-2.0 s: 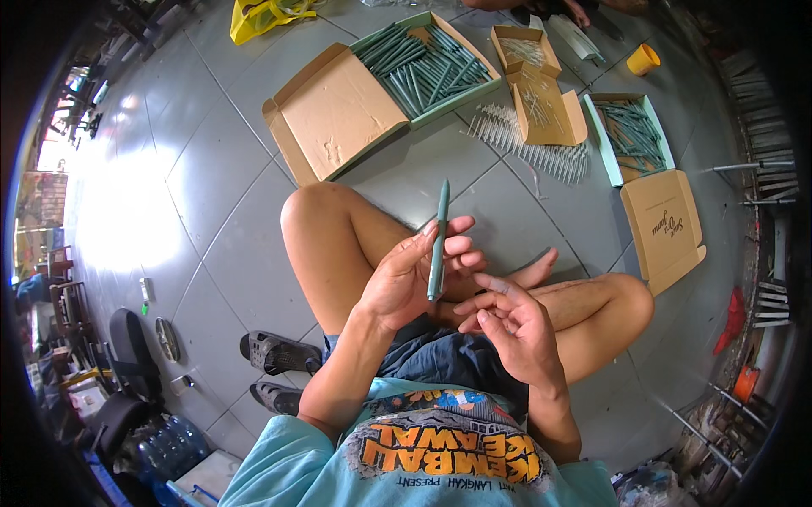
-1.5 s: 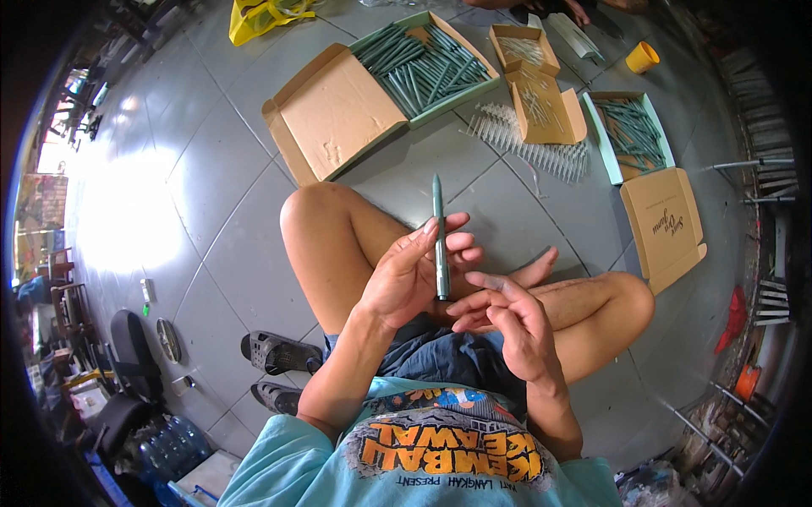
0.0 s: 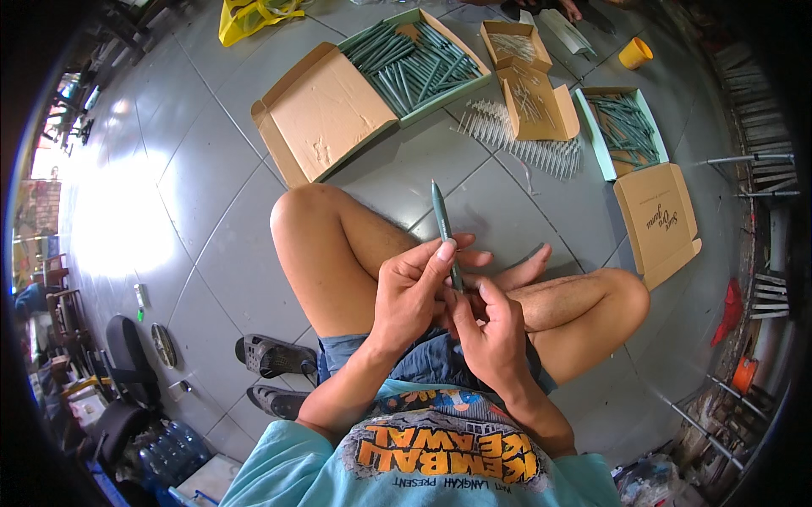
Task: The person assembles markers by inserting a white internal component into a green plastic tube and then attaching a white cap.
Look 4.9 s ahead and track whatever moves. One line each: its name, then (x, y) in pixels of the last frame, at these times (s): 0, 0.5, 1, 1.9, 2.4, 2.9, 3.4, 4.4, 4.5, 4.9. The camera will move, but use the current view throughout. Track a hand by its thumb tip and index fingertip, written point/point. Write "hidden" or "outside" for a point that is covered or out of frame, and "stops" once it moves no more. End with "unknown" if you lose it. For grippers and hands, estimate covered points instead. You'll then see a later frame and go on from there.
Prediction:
green marker pen: (447, 237) (447, 251) (437, 252) (458, 242) (454, 243) (445, 253) (491, 223) hidden hidden hidden
left hand: (442, 245)/(466, 242) (443, 250)/(469, 253) (426, 219)/(461, 232) (467, 239)/(483, 249) (452, 208)/(469, 222) (438, 237)/(465, 245) (441, 202)/(448, 201) (439, 200)/(428, 201) (440, 203)/(429, 202) (466, 166)/(456, 158)
right hand: (451, 298)/(450, 289) (448, 314)/(454, 288) (436, 316)/(445, 285) (465, 287)/(470, 281) (459, 292)/(469, 301) (449, 282)/(435, 274) (502, 246)/(499, 237) (529, 212)/(536, 196) (543, 213)/(548, 193) (535, 221)/(544, 199)

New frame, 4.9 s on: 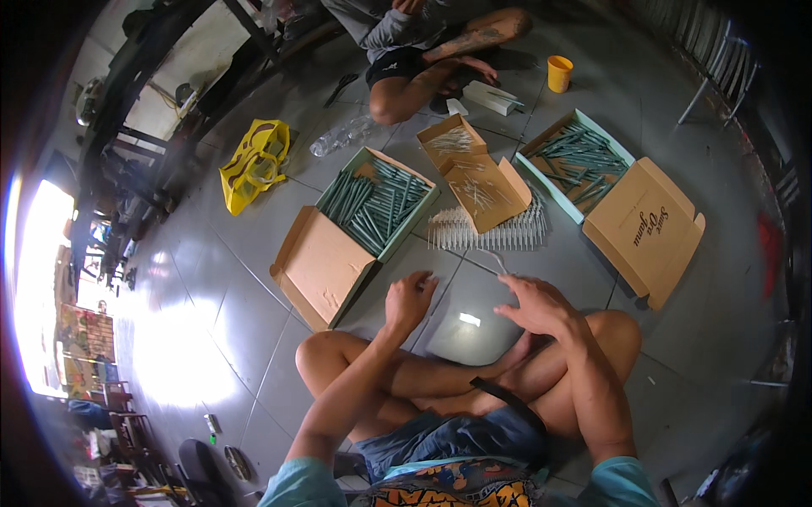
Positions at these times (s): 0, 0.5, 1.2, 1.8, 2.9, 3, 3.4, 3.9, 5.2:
thin clear plastic strip: hidden hidden hidden hidden hidden hidden hidden (467, 206) (459, 317)
left hand: (434, 281)/(428, 275) (474, 209)/(457, 206) (471, 208)/(461, 204) (467, 213)/(453, 208) (466, 211)/(454, 201) (458, 211)/(448, 205) (457, 206)/(448, 203) (474, 206)/(464, 207) (453, 322)/(450, 314)
right hand: (501, 307)/(507, 281) (491, 290)/(501, 276) (500, 278)/(509, 265) (493, 276)/(501, 258) (490, 275)/(499, 261) (490, 277)/(498, 263) (488, 276)/(497, 261) (505, 252)/(517, 247) (470, 322)/(472, 318)

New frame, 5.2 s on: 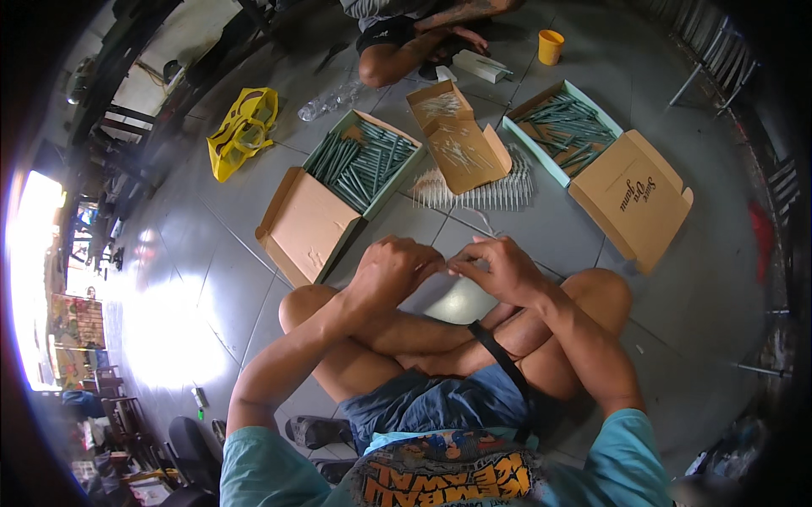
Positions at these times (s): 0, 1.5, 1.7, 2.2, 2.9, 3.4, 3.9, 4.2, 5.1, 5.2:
thin clear plastic strip: (445, 264) (437, 288) (439, 287) (435, 289) (329, 273) (428, 290) (392, 289) (336, 277) (423, 296) (413, 293)
left hand: (439, 268)/(436, 262) (431, 293)/(424, 291) (429, 288)/(426, 291) (425, 284)/(429, 288) (315, 269)/(325, 275) (422, 286)/(419, 286) (378, 279)/(382, 288) (324, 275)/(324, 283) (410, 290)/(410, 293) (396, 287)/(396, 290)
right hand: (456, 268)/(458, 266) (440, 295)/(444, 304) (439, 294)/(445, 306) (441, 293)/(442, 313) (451, 308)/(458, 325) (430, 297)/(426, 300) (436, 303)/(443, 325) (453, 295)/(458, 297) (435, 305)/(441, 316) (437, 307)/(443, 320)

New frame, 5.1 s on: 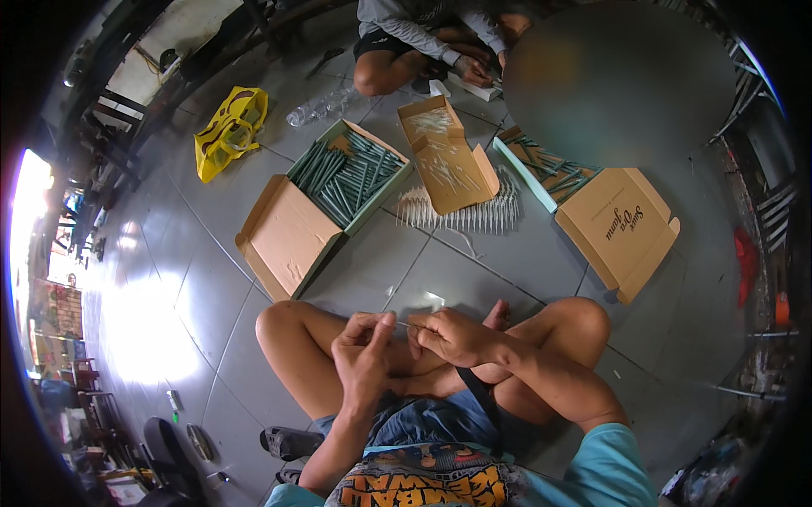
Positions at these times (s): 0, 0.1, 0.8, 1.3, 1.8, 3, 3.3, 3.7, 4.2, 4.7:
thin clear plastic strip: (402, 323) (392, 320) (381, 317) (414, 323) (419, 338) (405, 339) (406, 337) (396, 347) (355, 337) (399, 342)
left hand: (389, 318)/(389, 319) (375, 314)/(375, 316) (364, 308)/(370, 310) (400, 330)/(398, 328) (405, 346)/(407, 337) (405, 343)/(399, 338) (406, 342)/(399, 340) (390, 353)/(385, 350) (319, 341)/(320, 340) (392, 349)/(389, 344)
right hand: (414, 333)/(419, 343) (415, 335)/(421, 347) (405, 322)/(397, 302) (431, 327)/(433, 326) (428, 338)/(435, 336) (417, 343)/(415, 339) (419, 342)/(416, 340) (411, 354)/(411, 356) (425, 337)/(430, 340) (407, 347)/(406, 338)

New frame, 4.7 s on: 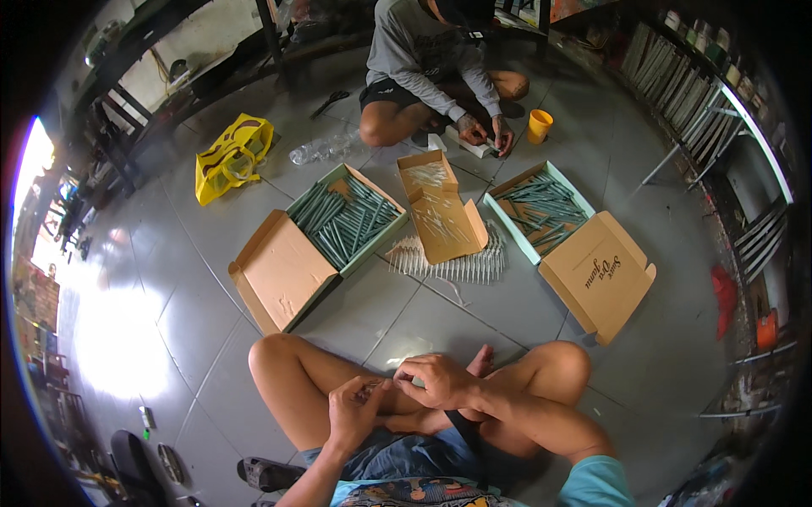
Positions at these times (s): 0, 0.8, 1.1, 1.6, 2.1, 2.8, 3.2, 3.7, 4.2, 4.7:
thin clear plastic strip: (392, 380) (391, 409) hidden hidden hidden (380, 403) (333, 385) (398, 417) (389, 418) (421, 413)
left hand: (386, 386)/(381, 382) (379, 413)/(377, 408) (301, 393)/(300, 388) (391, 405)/(390, 396) (390, 410)/(387, 402) (346, 407)/(347, 401) (311, 393)/(309, 393) (388, 422)/(387, 409) (343, 420)/(345, 411) (406, 426)/(401, 390)
right hand: (399, 384)/(398, 376) (400, 412)/(402, 409) (424, 380)/(425, 383) (411, 396)/(411, 393) (409, 400)/(414, 399) (405, 400)/(416, 407) (397, 376)/(386, 337) (405, 421)/(412, 413) (425, 423)/(429, 423) (436, 417)/(438, 414)

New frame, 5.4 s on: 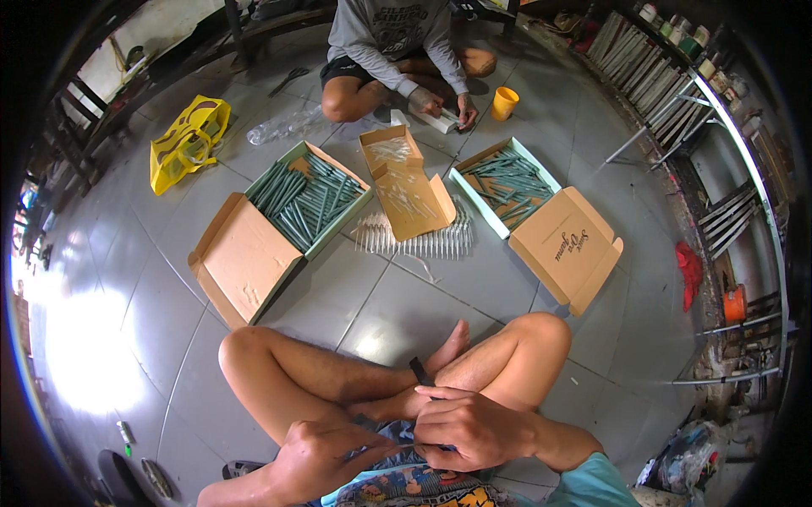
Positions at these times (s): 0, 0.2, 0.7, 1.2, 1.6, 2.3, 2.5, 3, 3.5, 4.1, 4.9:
thin clear plastic strip: (409, 446) (409, 460) (409, 456) (408, 451) (411, 443) (416, 428) (332, 394) (408, 343) (422, 351) (434, 354) (435, 373)
left hand: (389, 457)/(384, 447) (388, 469)/(385, 460) (340, 456)/(338, 448) (388, 458)/(385, 450) (359, 421)/(352, 401) (386, 440)/(388, 426) (283, 404)/(286, 395) (373, 381)/(368, 356) (352, 356)/(347, 339) (413, 368)/(417, 354) (416, 375)/(427, 366)
right hand: (426, 455)/(428, 444) (433, 465)/(438, 460) (473, 424)/(473, 402) (423, 459)/(427, 449) (448, 418)/(450, 419) (439, 430)/(441, 429) (472, 417)/(472, 419) (452, 339)/(420, 338) (440, 344)/(431, 351) (426, 367)/(426, 365) (445, 384)/(433, 374)

